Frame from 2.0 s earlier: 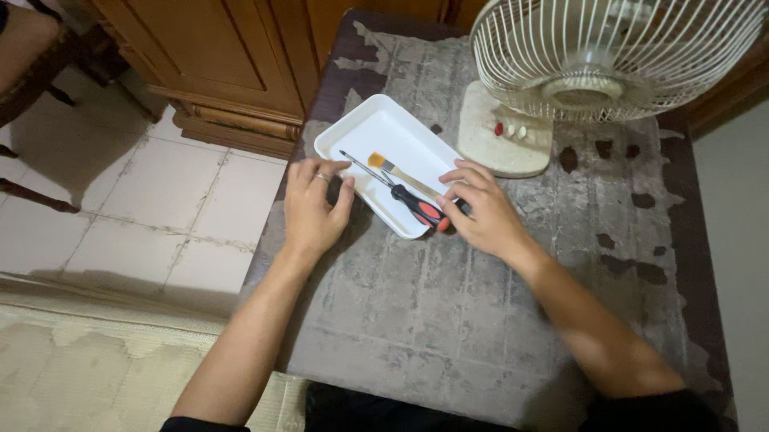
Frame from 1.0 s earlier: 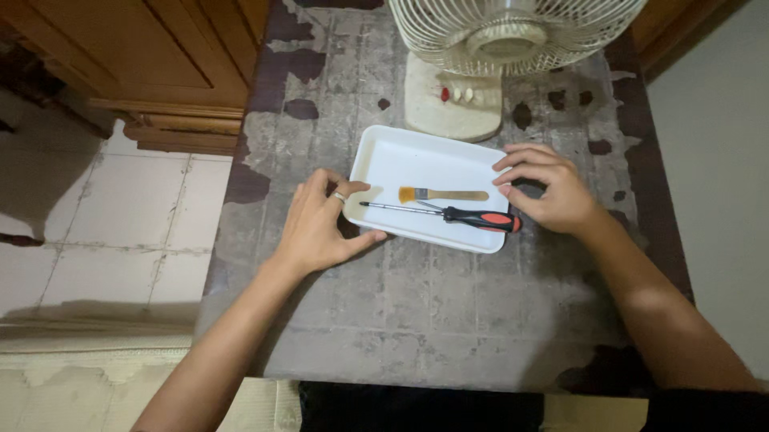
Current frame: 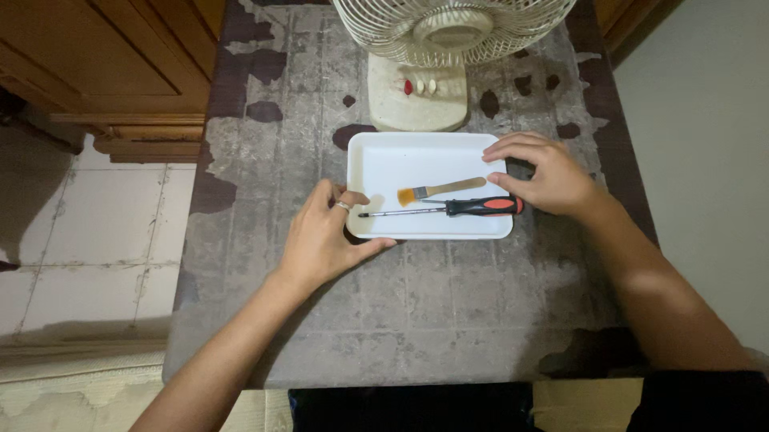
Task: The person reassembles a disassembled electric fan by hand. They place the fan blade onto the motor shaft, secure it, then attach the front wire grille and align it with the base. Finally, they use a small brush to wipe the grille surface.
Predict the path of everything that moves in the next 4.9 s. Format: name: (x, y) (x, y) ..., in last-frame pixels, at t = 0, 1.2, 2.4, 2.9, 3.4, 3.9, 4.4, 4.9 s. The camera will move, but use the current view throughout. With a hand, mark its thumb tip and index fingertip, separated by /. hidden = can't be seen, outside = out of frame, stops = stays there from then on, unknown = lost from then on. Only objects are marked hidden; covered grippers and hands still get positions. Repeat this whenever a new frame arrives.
white plastic tray: (429, 185) (436, 179) (436, 174) (434, 173) (434, 170) (435, 161) (436, 157) (436, 164)
small wooden brush with orange bristles: (441, 188) (448, 183) (447, 175) (446, 173) (447, 170) (446, 159) (447, 159) (451, 165)
red and black screwdriver: (446, 209) (453, 201) (452, 193) (449, 191) (447, 188) (445, 173) (445, 170) (451, 195)
cream electric desk fan: (445, 32) (445, 32) (447, 3) outside outside outside outside outside
left hand: (390, 246)/(360, 201) (401, 242)/(368, 192) (386, 124)/(367, 93) (386, 121)/(371, 95) (385, 119)/(374, 96) (386, 108)/(375, 84) (389, 107)/(375, 80) (415, 184)/(410, 166)
right hand: (490, 181)/(487, 160) (479, 241)/(510, 152) (459, 125)/(467, 88) (461, 121)/(471, 87) (459, 121)/(468, 83) (458, 111)/(470, 73) (460, 110)/(471, 75) (488, 194)/(488, 172)

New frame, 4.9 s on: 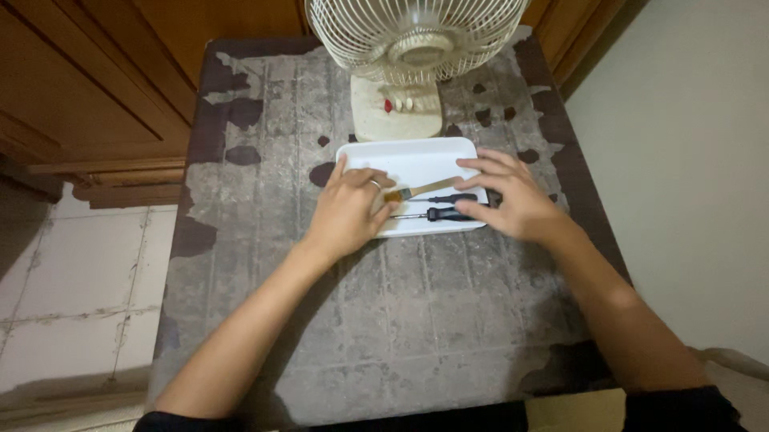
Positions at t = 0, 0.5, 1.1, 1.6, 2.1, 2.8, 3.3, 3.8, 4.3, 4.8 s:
small wooden brush with orange bristles: (424, 188) (424, 188) (424, 188) (424, 187) (423, 189) (488, 123) outside outside outside outside
red and black screwdriver: (427, 215) (423, 174) (410, 172) (408, 166) stops
cream electric desk fan: (415, 50) (415, 50) (415, 50) (415, 50) (415, 50) (415, 50) (415, 50) outside stops
left hand: (392, 206)/(386, 190) (389, 186)/(389, 185) (385, 188)/(386, 182) (396, 199)/(387, 195) (393, 200)/(387, 197) (364, 138)/(361, 133) (393, 32)/outside (398, 25)/outside stops
right hand: (461, 211)/(460, 191) (459, 180)/(453, 161) (444, 167)/(439, 154) (440, 188)/(438, 174) (434, 193)/(432, 186) (491, 139)/(487, 151) (544, 23)/(558, 5) (535, 15)/outside (525, 19)/(517, 13) (518, 22)/(510, 13)

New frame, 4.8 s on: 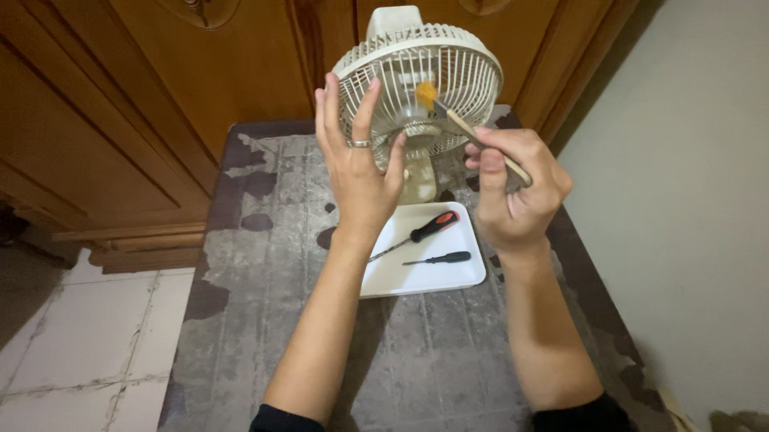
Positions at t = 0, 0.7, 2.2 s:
small wooden brush with orange bristles: (471, 132) (458, 151) (535, 123)
right hand: (491, 145)/(485, 136) (468, 150)/(469, 154) (574, 131)/(555, 127)

